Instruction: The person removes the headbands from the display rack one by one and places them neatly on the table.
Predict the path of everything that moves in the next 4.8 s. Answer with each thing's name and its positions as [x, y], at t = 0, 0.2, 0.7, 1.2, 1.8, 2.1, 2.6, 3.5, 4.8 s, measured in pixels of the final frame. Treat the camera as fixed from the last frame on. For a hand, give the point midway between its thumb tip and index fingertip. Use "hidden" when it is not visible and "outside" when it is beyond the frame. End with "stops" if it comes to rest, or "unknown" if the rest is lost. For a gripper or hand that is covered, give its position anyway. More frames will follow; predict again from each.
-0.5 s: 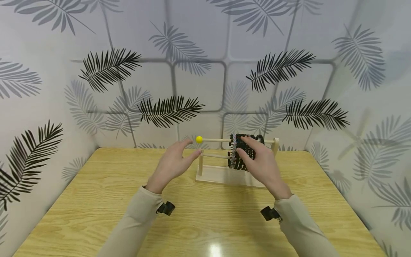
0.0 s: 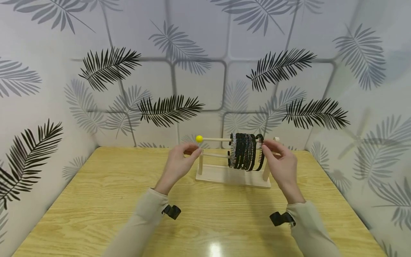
silver and black toothed headband: [231, 150] [231, 150] [231, 150] [231, 150] [231, 150] [231, 150] [231, 150] [227, 149] [206, 150]
left hand: [203, 147] [205, 149] [211, 156] [215, 160] [219, 161] [224, 160] [230, 158] [231, 157] [208, 146]
right hand: [260, 142] [263, 145] [266, 158] [263, 168] [263, 177] stops

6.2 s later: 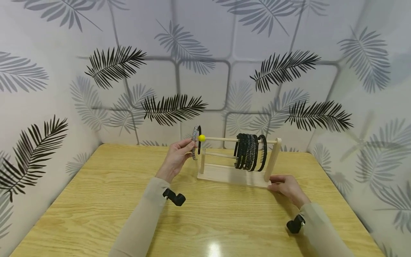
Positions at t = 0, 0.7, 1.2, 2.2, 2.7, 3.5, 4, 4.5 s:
silver and black toothed headband: [196, 142] [184, 141] [175, 142] [152, 148] [142, 149] [128, 150] [124, 155] [118, 155]
left hand: [197, 140] [187, 144] [178, 147] [155, 154] [147, 156] [137, 157] [133, 159] [127, 161]

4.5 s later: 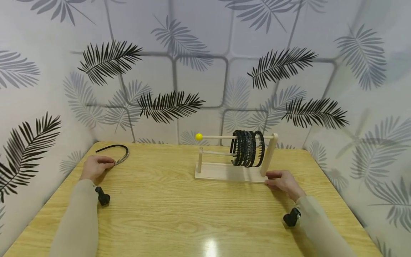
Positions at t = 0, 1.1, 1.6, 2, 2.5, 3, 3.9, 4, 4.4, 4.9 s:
left hand: [123, 159] [125, 155] [123, 152] [128, 149] [141, 148] [161, 151] [185, 153] [187, 153] [195, 153] [206, 152]

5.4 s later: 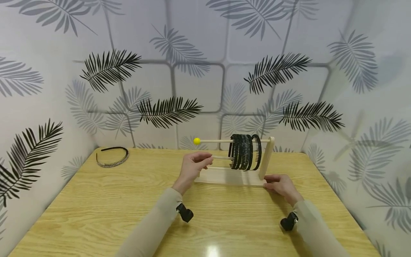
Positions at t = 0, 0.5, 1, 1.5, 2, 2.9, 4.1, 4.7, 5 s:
black toothed headband: [232, 151] [232, 151] [232, 151] [233, 151] [230, 151] [217, 151] [201, 148] [199, 148] [197, 149]
left hand: [213, 154] [224, 156] [230, 156] [234, 156] [233, 156] [218, 152] [204, 148] [201, 147] [199, 147]

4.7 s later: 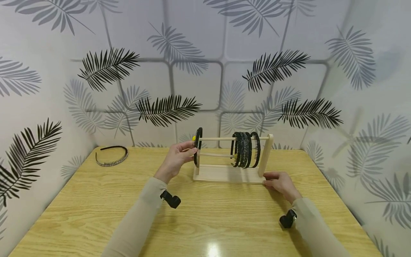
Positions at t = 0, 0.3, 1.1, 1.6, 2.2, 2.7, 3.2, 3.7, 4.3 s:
black toothed headband: [198, 146] [196, 147] [186, 143] [177, 142] [166, 144] [161, 149] [155, 151] [148, 155] [142, 155]
left hand: [200, 146] [198, 146] [187, 143] [182, 145] [174, 150] [168, 153] [164, 156] [160, 158] [155, 158]

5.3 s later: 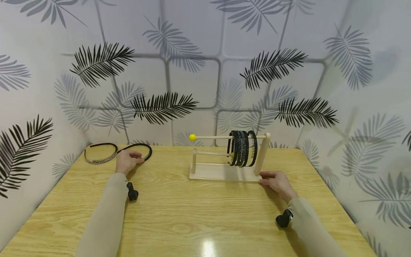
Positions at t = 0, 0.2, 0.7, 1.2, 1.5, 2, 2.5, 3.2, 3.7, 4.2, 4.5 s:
left hand: [149, 155] [149, 153] [153, 149] [164, 150] [175, 151] [191, 154] [201, 154] [216, 154] [224, 153] [231, 152] [233, 152]

